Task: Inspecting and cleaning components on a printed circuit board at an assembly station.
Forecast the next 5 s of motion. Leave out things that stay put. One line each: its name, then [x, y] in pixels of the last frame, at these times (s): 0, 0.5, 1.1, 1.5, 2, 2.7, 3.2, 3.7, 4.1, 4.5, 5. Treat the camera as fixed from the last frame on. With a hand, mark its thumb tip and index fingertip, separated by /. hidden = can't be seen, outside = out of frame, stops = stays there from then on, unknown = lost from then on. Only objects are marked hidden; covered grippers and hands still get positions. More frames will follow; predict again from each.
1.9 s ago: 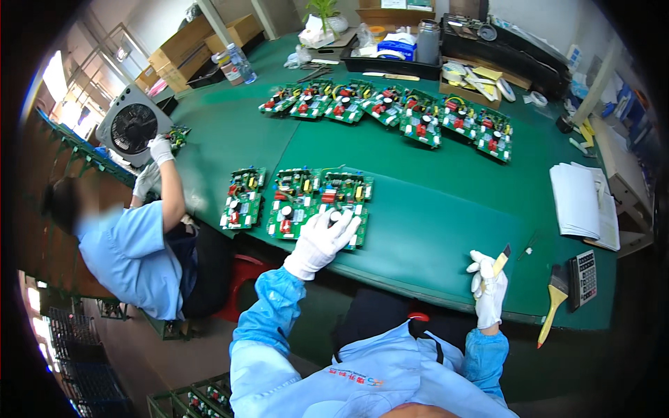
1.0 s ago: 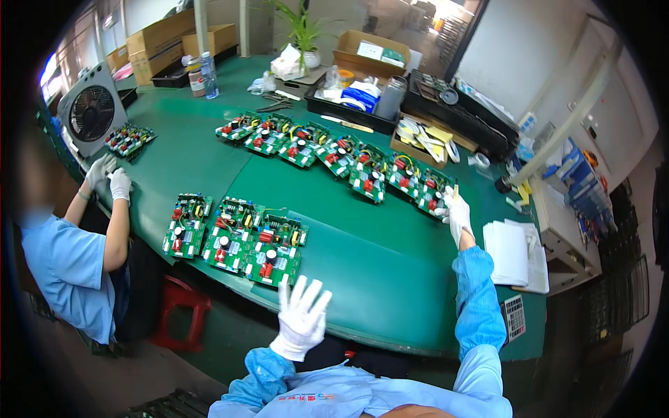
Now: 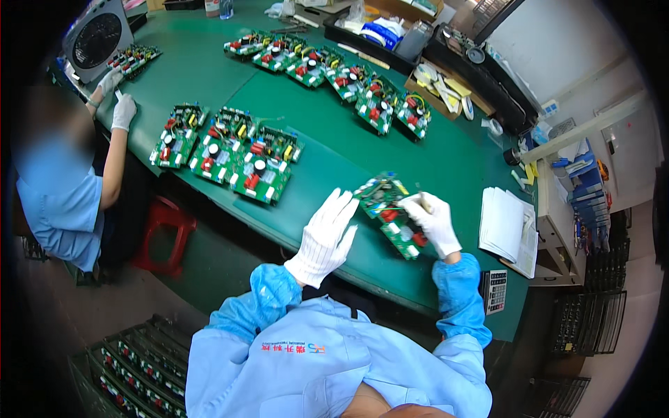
green printed circuit board: [393, 215] [387, 233] [382, 231] [380, 229] [378, 229] [378, 231] stops
small wooden-handled brush: [422, 203] [438, 244] [418, 253] [422, 252] [423, 254] [404, 259] [396, 270] [401, 267] [400, 274] [394, 271] [394, 268]
left hand: [350, 229]/[355, 206] [377, 238]/[377, 233] [378, 238]/[379, 235] [376, 235]/[381, 249] [374, 240]/[375, 250] [385, 254]/[385, 261] [383, 257]/[389, 262] [384, 255]/[394, 252] [385, 255]/[393, 257] [383, 256]/[384, 267] [377, 255]/[386, 261]
right hand: [406, 205]/[408, 207] [429, 240]/[419, 231] [412, 243]/[411, 232] [414, 243]/[412, 230] [417, 242]/[418, 228] [399, 267]/[408, 243] [393, 275]/[403, 248] [398, 272]/[410, 248] [397, 278]/[410, 255] [392, 274]/[406, 249] [390, 270]/[405, 247]

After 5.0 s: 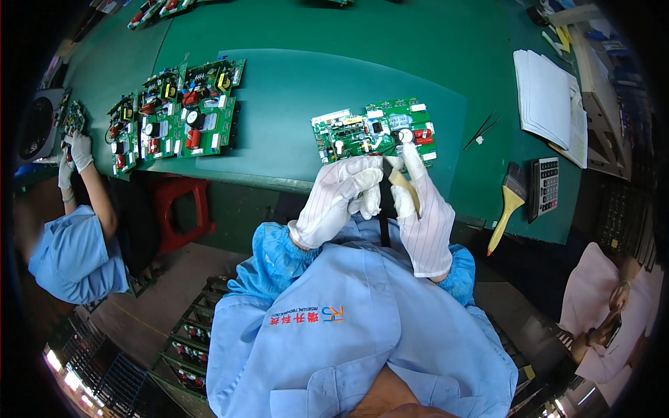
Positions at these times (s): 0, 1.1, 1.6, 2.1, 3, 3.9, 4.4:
small wooden-handled brush: [400, 183] [375, 172] [385, 173] [399, 185] [400, 183] [407, 189] [401, 192]
left hand: [372, 170]/[390, 172] [353, 156]/[368, 161] [362, 161]/[367, 167] [375, 166]/[383, 169] [382, 174]/[385, 179] [376, 167]/[387, 172] [378, 165]/[384, 175]
right hand: [397, 184]/[411, 149] [383, 186]/[389, 148] [390, 183]/[390, 145] [394, 187]/[400, 151] [396, 190]/[395, 156] [406, 196]/[412, 156] [399, 198]/[400, 162]

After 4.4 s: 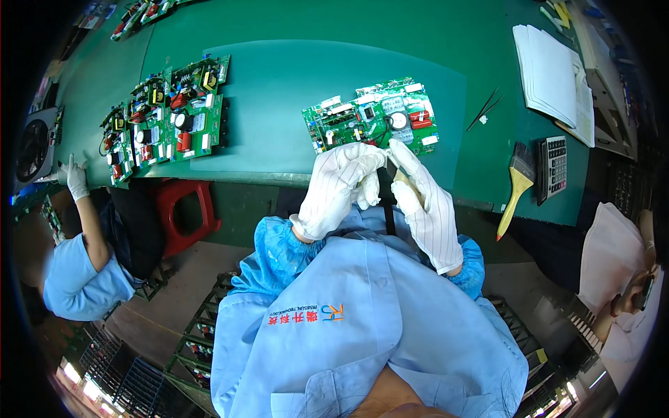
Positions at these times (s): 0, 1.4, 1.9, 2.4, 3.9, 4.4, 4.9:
left hand: [375, 153]/[383, 162] [376, 159]/[377, 171] [379, 165]/[382, 178] [380, 166]/[384, 176] [384, 170]/[383, 172] [384, 168]/[386, 176] [378, 179]/[380, 180]
right hand: [400, 187]/[398, 148] [397, 188]/[391, 150] [401, 179]/[391, 146] [407, 192]/[402, 158] [398, 196]/[409, 184] [404, 192]/[411, 181] [403, 187]/[413, 177]

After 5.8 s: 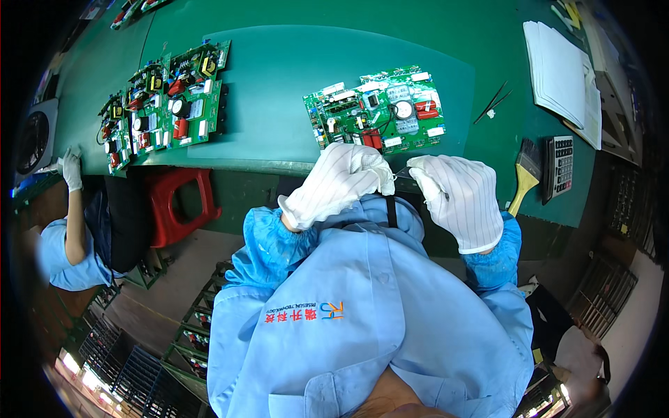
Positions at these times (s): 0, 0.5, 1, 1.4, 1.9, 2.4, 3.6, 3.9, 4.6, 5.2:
small wooden-handled brush: [418, 178] [414, 176] [409, 174] [411, 176] [422, 181] [424, 182] [422, 182] [422, 182] [420, 182] [433, 158]
left hand: [382, 181]/[380, 192] [381, 170]/[381, 188] [381, 163]/[382, 175] [379, 166]/[385, 176] [389, 171]/[387, 180] [382, 172]/[380, 178] [382, 175]/[379, 184] [384, 178]/[381, 185] [385, 174]/[384, 185] [391, 161]/[393, 175]
right hand: [417, 173]/[424, 166] [413, 173]/[422, 169] [408, 177]/[406, 163] [408, 182]/[401, 146] [404, 186]/[403, 158] [405, 189]/[403, 163] [402, 193]/[402, 166] [402, 194]/[402, 166] [400, 192]/[401, 166] [424, 162]/[422, 144]

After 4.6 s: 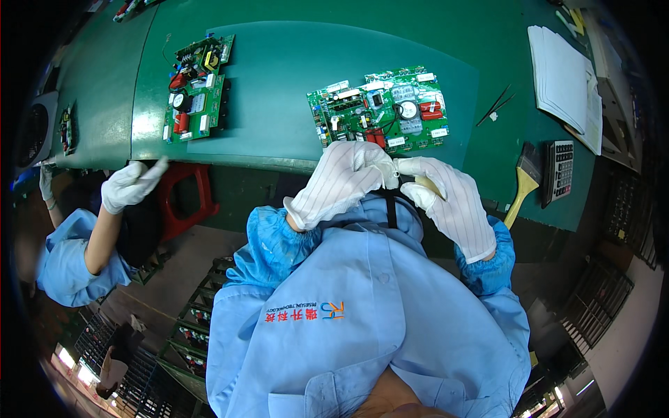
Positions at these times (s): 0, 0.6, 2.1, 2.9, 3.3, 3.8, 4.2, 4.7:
small wooden-handled brush: [423, 182] [436, 159] hidden [444, 172] [446, 177] [437, 159] [428, 180] [421, 177]
left hand: [389, 173]/[387, 184] [395, 161]/[396, 174] [389, 166]/[389, 174] [403, 179]/[409, 170] [407, 177]/[410, 166] [393, 172]/[397, 165] [394, 171]/[394, 166] [389, 174]/[392, 167]
right hand: [403, 192]/[405, 166] [427, 162]/[425, 144] [408, 179]/[409, 169] [419, 159]/[416, 171] [423, 164]/[423, 144] [433, 167]/[437, 141] [417, 185]/[420, 153] [412, 181]/[410, 150]

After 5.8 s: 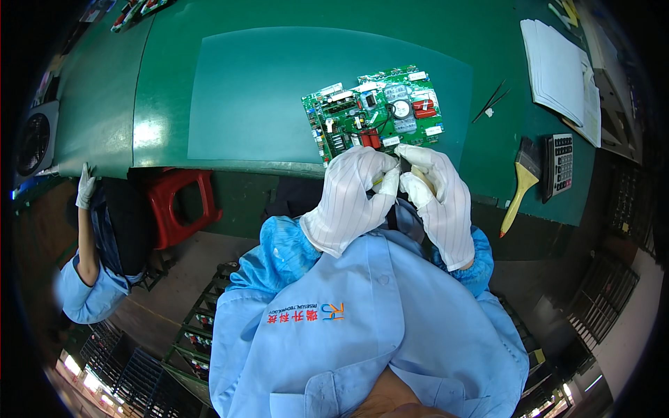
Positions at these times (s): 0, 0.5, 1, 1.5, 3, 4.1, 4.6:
left hand: [390, 176]/[389, 169] [391, 173]/[394, 169] [387, 185]/[387, 163] [386, 182]/[385, 167] [381, 180]/[380, 181] [382, 186]/[382, 174] [376, 177]/[383, 165]
right hand: [409, 179]/[407, 152] [440, 178]/[427, 153] [407, 189]/[405, 155] [405, 189]/[402, 158] [404, 193]/[398, 161] [399, 180]/[409, 146] [397, 176]/[410, 146]

